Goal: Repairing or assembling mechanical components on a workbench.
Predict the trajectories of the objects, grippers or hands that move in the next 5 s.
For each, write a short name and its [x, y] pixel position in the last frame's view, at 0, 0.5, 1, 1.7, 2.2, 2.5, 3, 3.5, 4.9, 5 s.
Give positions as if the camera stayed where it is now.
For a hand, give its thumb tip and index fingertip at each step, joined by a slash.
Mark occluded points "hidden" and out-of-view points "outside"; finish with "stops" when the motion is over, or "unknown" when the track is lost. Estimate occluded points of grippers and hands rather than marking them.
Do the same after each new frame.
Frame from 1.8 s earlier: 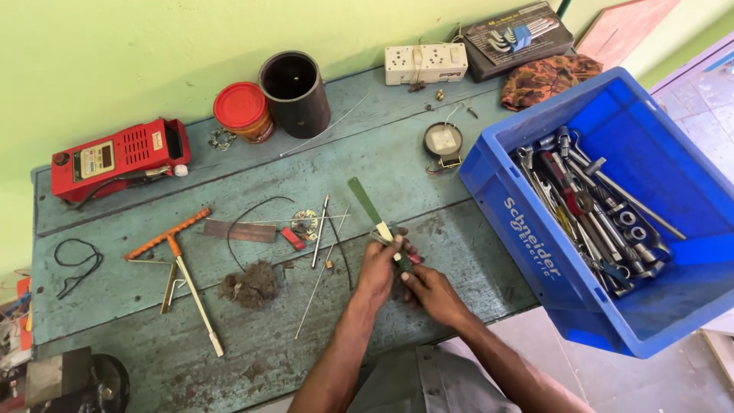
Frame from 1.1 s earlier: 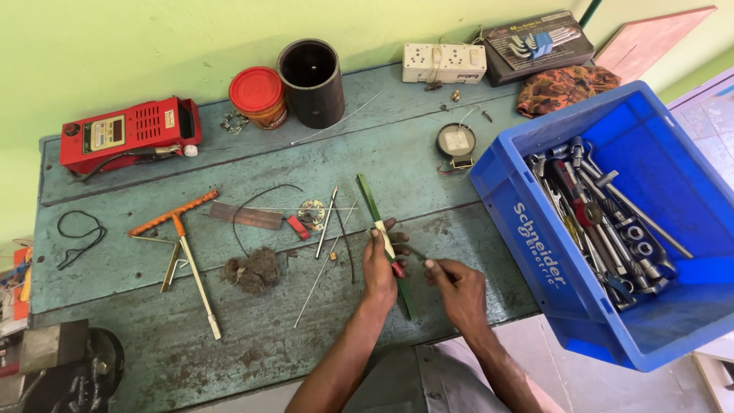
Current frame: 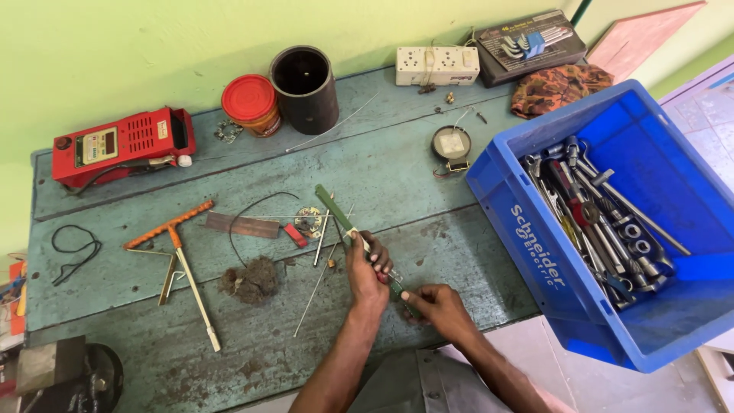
bundle of green hacksaw blades: [362, 244] [347, 242] [342, 242] [372, 215] [380, 226] [351, 215] [388, 92] [383, 92] [376, 92] [376, 92]
white cable tie: [333, 127] [333, 127] [333, 127] [333, 127] [333, 127] [333, 127] [333, 127] [333, 127] [317, 152] [308, 144]
left hand: [354, 232]/[371, 239] [344, 232]/[358, 238] [333, 234]/[349, 241] [375, 222]/[381, 222] [370, 235]/[374, 225] [342, 229]/[345, 210] [305, 317]/[279, 310] stops
right hand: [404, 295]/[407, 303] [400, 295]/[397, 293] [393, 299]/[392, 301] [403, 238]/[394, 233] [383, 234]/[378, 232] [356, 217]/[348, 225] [387, 96]/[388, 101] [370, 88]/[365, 84] [350, 132]/[348, 127] [342, 133]/[341, 125]

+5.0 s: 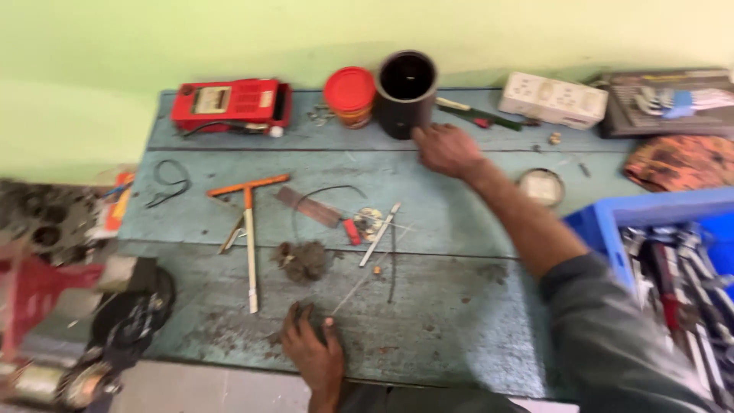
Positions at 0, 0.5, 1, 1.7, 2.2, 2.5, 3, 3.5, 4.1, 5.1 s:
white cable tie: [388, 149] [397, 168] [357, 186] [414, 235] [419, 245] [420, 243] [391, 250] hidden hidden hidden
white cable tie: [367, 275] [367, 275] [367, 275] [363, 281] [365, 277] [390, 270] [373, 263] hidden hidden hidden
black cable tie: [393, 264] [393, 264] [393, 264] [393, 264] [426, 281] [415, 292] [392, 309] [356, 316] [375, 233] [241, 160]
left hand: [329, 317]/[309, 304] [322, 320]/[308, 307] [315, 322]/[305, 310] [346, 313]/[339, 307] [359, 308]/[355, 292] [378, 315]/[376, 304] [353, 300]/[354, 290] [347, 292]/[362, 300] [308, 290]/[312, 280] [255, 294]/[250, 288]
right hand: [424, 148]/[426, 140] [400, 205]/[400, 203] [392, 221]/[395, 211] [404, 280]/[408, 279] [409, 257]/[411, 250] [405, 273]/[394, 267] [384, 284]/[373, 285] [359, 309]/[351, 303] [373, 240]/[365, 232] [233, 173]/[238, 168]

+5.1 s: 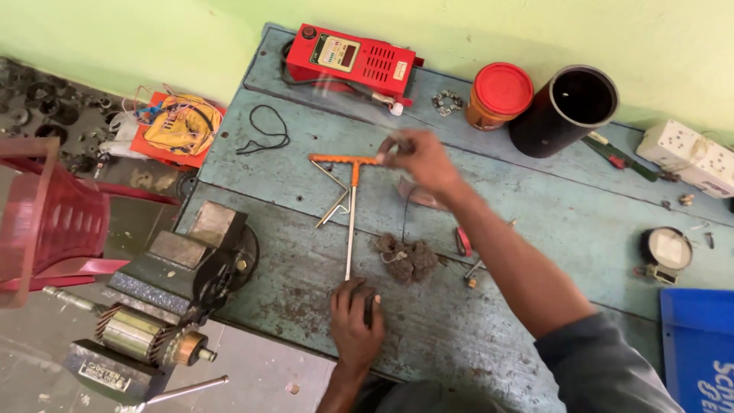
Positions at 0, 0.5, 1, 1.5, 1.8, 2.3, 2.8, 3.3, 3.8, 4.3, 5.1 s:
black cable tie: [396, 149] [519, 278] [497, 304] [511, 274] [527, 180] [516, 158] [522, 160] stops
slim silver metal rod: [482, 259] [482, 259] [482, 259] [482, 259] [482, 259] [482, 259] [482, 259] [482, 259] [482, 265] [499, 268] [493, 274]
left hand: [376, 298]/[371, 290] [470, 307]/[461, 288] [484, 301]/[487, 294] [444, 318]/[439, 299] [414, 331]/[404, 312] [412, 328]/[402, 312] [413, 330]/[405, 318] [417, 333]/[408, 320] [421, 339]/[414, 325] [433, 352]/[429, 338] [428, 343]/[418, 329]
right hand: [384, 162]/[387, 156] [498, 265]/[495, 267] [490, 309]/[478, 301] [506, 272]/[497, 276] [530, 190]/[527, 186] [529, 168]/[525, 163] [519, 191]/[514, 169] [494, 207]/[499, 203] [492, 235]/[492, 224] [481, 291]/[499, 269] [492, 300]/[496, 278]

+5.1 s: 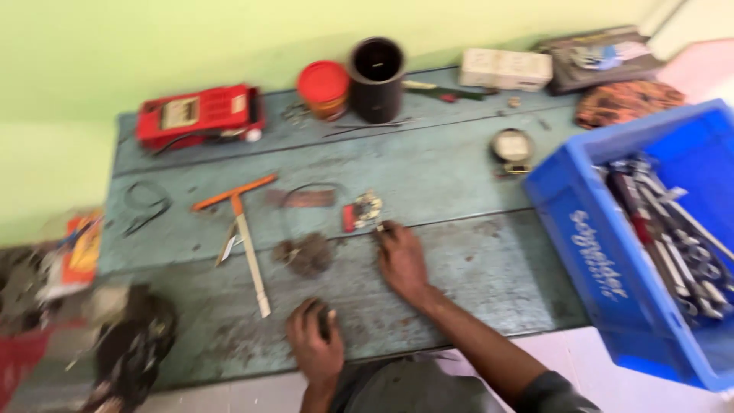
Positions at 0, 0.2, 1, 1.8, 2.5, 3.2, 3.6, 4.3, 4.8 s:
curved black wire: [295, 189] [295, 189] [295, 189] [304, 181] [250, 150] hidden hidden hidden hidden
dirty brown rag wad: [304, 254] [304, 254] [304, 254] [318, 304] [313, 300] stops
left hand: [332, 310]/[321, 303] [329, 310]/[320, 303] [323, 295]/[305, 282] [322, 310]/[308, 291] [317, 306]/[302, 288] [322, 303]/[307, 285] [322, 301]/[306, 284] [285, 282]/[280, 264] [215, 239]/[210, 228]
right hand: [382, 249]/[376, 228] [390, 248]/[376, 231] [385, 244]/[381, 233] [352, 195]/[354, 181] [282, 152]/[281, 146] [320, 140]/[319, 139] [353, 222]/[352, 215] [378, 240]/[385, 219] [379, 238]/[385, 220]

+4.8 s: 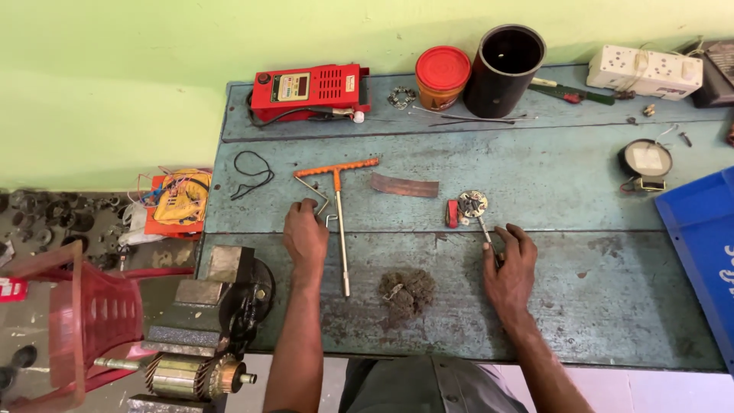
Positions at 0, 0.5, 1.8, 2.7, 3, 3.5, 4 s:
small bent white wire piece: [330, 219] hidden [334, 234] [337, 220] [380, 131] [387, 118] [382, 125]
left hand: [318, 218]/[315, 206] [331, 233]/[333, 221] [325, 230]/[323, 224] [342, 220]/[339, 215] [386, 139]/[384, 135] [387, 119]/[384, 113] [404, 266]/[398, 248]
right hand: [487, 246]/[498, 229] [503, 246]/[513, 232] [503, 246]/[505, 238] [503, 243]/[506, 235] [502, 242]/[505, 235] [502, 238]/[504, 232] [497, 244]/[505, 236]

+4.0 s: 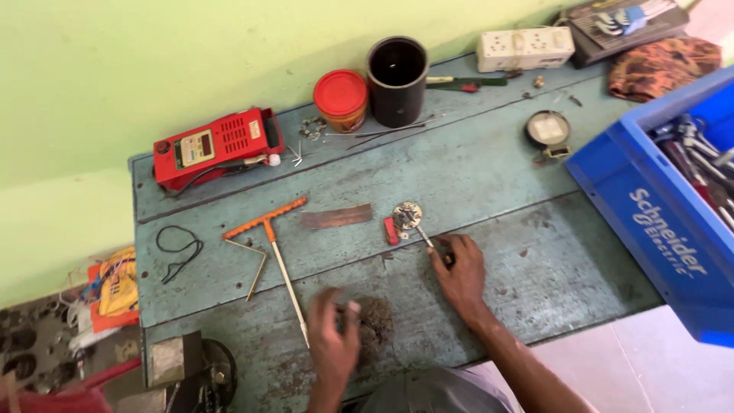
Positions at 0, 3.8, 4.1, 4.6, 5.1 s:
round brush holder plate: [407, 215] [320, 268] [314, 288] [339, 290] [380, 293]
small red block: [391, 231] hidden [331, 316] [351, 336] [392, 324]
slim silver metal rod: [427, 239] [515, 272] [519, 278] [547, 273] [525, 274]
left hand: [349, 303]/[339, 286] [327, 309]/[323, 277] [321, 322]/[305, 269] [313, 308]/[330, 274] [360, 296]/[379, 274]
right hand: [435, 249]/[439, 239] [529, 303]/[534, 293] [528, 309]/[530, 289] [549, 300]/[557, 292] [527, 293]/[529, 281]

